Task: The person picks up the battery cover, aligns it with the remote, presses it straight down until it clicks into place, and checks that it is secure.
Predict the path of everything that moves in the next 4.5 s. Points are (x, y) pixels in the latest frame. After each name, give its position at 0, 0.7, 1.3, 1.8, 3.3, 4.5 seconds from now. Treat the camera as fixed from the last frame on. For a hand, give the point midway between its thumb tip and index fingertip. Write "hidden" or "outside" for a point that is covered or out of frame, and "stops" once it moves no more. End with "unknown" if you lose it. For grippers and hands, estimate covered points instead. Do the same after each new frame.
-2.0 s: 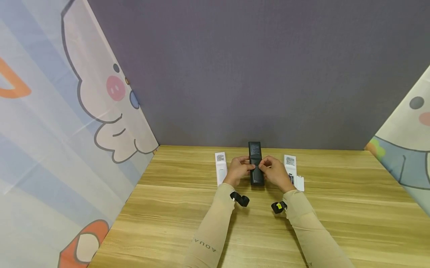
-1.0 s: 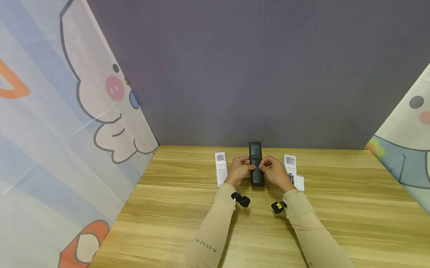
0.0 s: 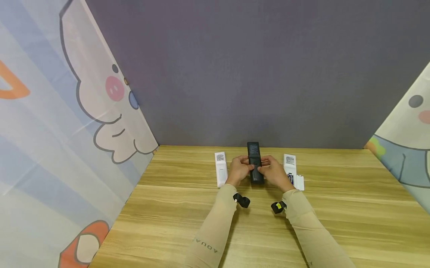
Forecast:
left hand: (254, 163) (254, 167) (255, 169) (255, 169) (255, 169) (271, 166)
right hand: (261, 165) (260, 169) (261, 169) (261, 171) (261, 171) (292, 165)

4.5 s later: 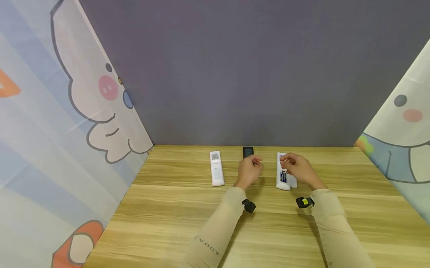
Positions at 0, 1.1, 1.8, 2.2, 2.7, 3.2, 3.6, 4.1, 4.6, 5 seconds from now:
white battery cover: (293, 182) (293, 180) (294, 181) (294, 180) (295, 180) (296, 179) (296, 176) (295, 172) (292, 170) (289, 171)
left hand: (264, 164) (284, 175) (287, 173) (289, 174) (288, 171) (284, 171) (284, 168) (284, 165) stops
right hand: (285, 163) (298, 180) (298, 181) (299, 182) (301, 179) (302, 177) (303, 173) (301, 168) (299, 166) (297, 166)

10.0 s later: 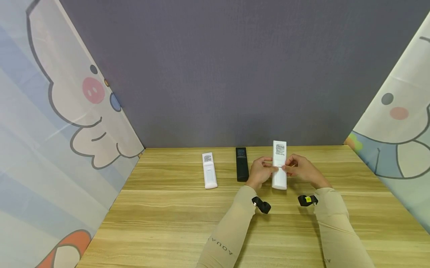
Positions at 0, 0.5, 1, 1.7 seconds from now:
left hand: (279, 165) (278, 169) (279, 175) (279, 178)

